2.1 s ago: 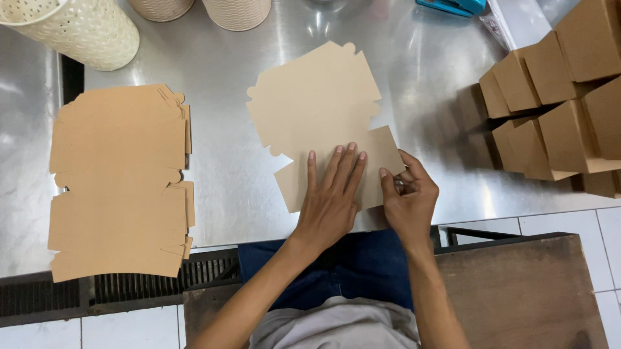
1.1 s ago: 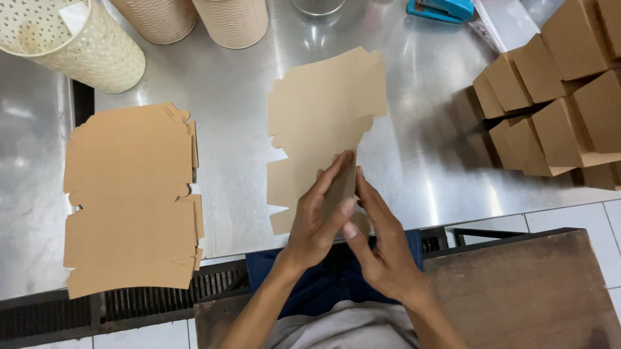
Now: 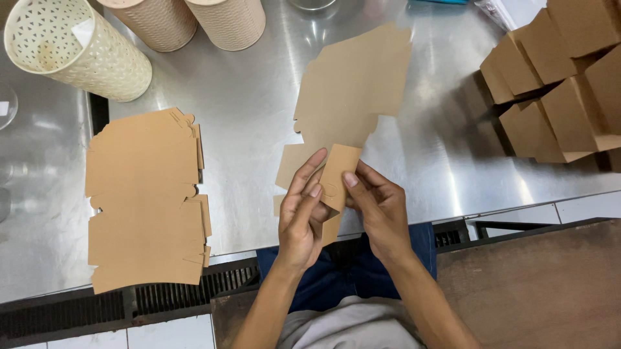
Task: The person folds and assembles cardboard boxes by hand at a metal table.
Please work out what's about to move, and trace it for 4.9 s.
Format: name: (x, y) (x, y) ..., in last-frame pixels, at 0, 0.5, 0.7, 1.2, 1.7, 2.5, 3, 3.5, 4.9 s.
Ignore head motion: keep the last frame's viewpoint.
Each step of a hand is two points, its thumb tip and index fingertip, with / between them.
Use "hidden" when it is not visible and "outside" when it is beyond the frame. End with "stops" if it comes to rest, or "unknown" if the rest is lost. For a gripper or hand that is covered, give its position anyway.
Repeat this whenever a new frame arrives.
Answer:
flat die-cut cardboard box blank: (338, 128) (337, 124) (340, 124) (339, 129) (338, 134) (329, 144) (329, 145) (327, 146) (320, 151)
left hand: (318, 187)/(320, 154) (354, 175)/(345, 151) (351, 172)/(354, 160) (362, 174)/(359, 162) (369, 170)/(364, 162) (363, 197)/(364, 170) (362, 198)/(363, 172) (362, 198)/(362, 171) (347, 216)/(360, 197)
right hand: (345, 173)/(343, 154) (350, 180)/(351, 155) (350, 181)/(352, 154) (364, 177)/(354, 156) (360, 183)/(359, 173) (361, 189)/(354, 179) (366, 194)/(361, 194) (366, 200)/(362, 194) (355, 158)/(355, 170)

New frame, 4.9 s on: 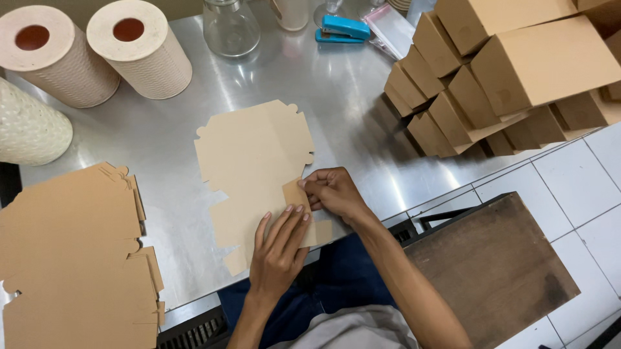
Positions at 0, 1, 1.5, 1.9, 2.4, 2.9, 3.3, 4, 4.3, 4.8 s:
flat die-cut cardboard box blank: (264, 179) (281, 163) (280, 173) (276, 179) (276, 181) (283, 182) (273, 170) (260, 178) (254, 179) (248, 192)
left hand: (300, 235)/(308, 214) (226, 211)/(204, 197) (232, 206)/(234, 193) (260, 215)/(258, 198) (250, 207)/(263, 203) (248, 215)/(265, 214) (252, 217)/(263, 211) (254, 242)/(255, 225) (255, 238)/(254, 219) (232, 218)/(245, 212)
right hand: (298, 180)/(300, 191) (322, 174)/(316, 178) (313, 185)/(312, 191) (317, 189)/(315, 193) (317, 187)/(315, 192) (322, 181)/(319, 189) (328, 190)/(324, 202) (314, 206)/(311, 214) (321, 201)/(313, 200) (312, 195)/(310, 197)

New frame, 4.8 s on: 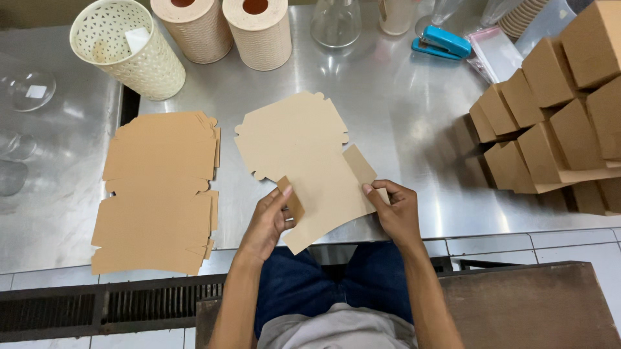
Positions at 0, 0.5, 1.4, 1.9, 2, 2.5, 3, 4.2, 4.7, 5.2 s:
flat die-cut cardboard box blank: (309, 169) (310, 161) (314, 160) (340, 151) (342, 150) (326, 146) (328, 153) (316, 143) (310, 154) (316, 154)
left hand: (289, 186)/(300, 186) (276, 225)/(286, 201) (289, 216)/(289, 200) (302, 198)/(278, 178) (306, 198)/(275, 176) (290, 192)/(289, 187) (297, 189)/(298, 193) (306, 206)/(310, 203) (293, 212)/(299, 216) (291, 212)/(297, 215)
right hand: (366, 189)/(363, 191) (385, 186)/(374, 185) (364, 209)/(357, 211) (367, 201)/(358, 206) (362, 203)/(353, 207) (365, 198)/(359, 206) (373, 180)/(369, 180) (365, 194)/(367, 191) (359, 200)/(364, 201) (361, 201)/(367, 203)

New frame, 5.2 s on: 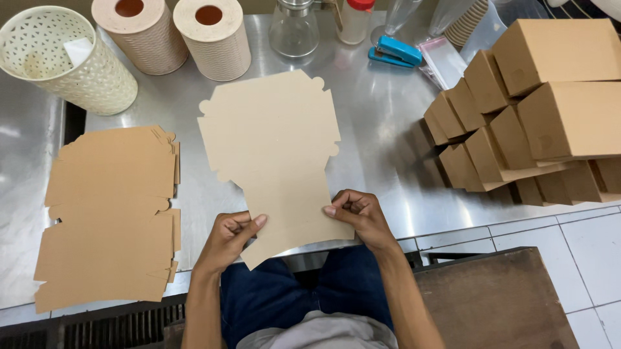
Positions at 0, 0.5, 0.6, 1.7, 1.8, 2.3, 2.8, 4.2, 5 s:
flat die-cut cardboard box blank: (279, 165) (289, 173) (288, 177) (286, 168) (286, 171) (285, 177) (298, 176) (290, 171) (270, 171)
left hand: (258, 225)/(265, 226) (260, 227)/(271, 225) (259, 220)/(273, 207) (252, 210)/(242, 204) (254, 212)/(241, 204) (249, 210)/(243, 195) (262, 231)/(262, 222) (267, 229)/(268, 236) (259, 215)/(266, 226)
right hand: (326, 210)/(332, 211) (329, 208)/(333, 227) (328, 209)/(334, 232) (322, 196)/(329, 193) (319, 195)/(321, 199) (336, 184)/(317, 189) (310, 215)/(319, 219) (344, 207)/(333, 210) (332, 202)/(326, 201)

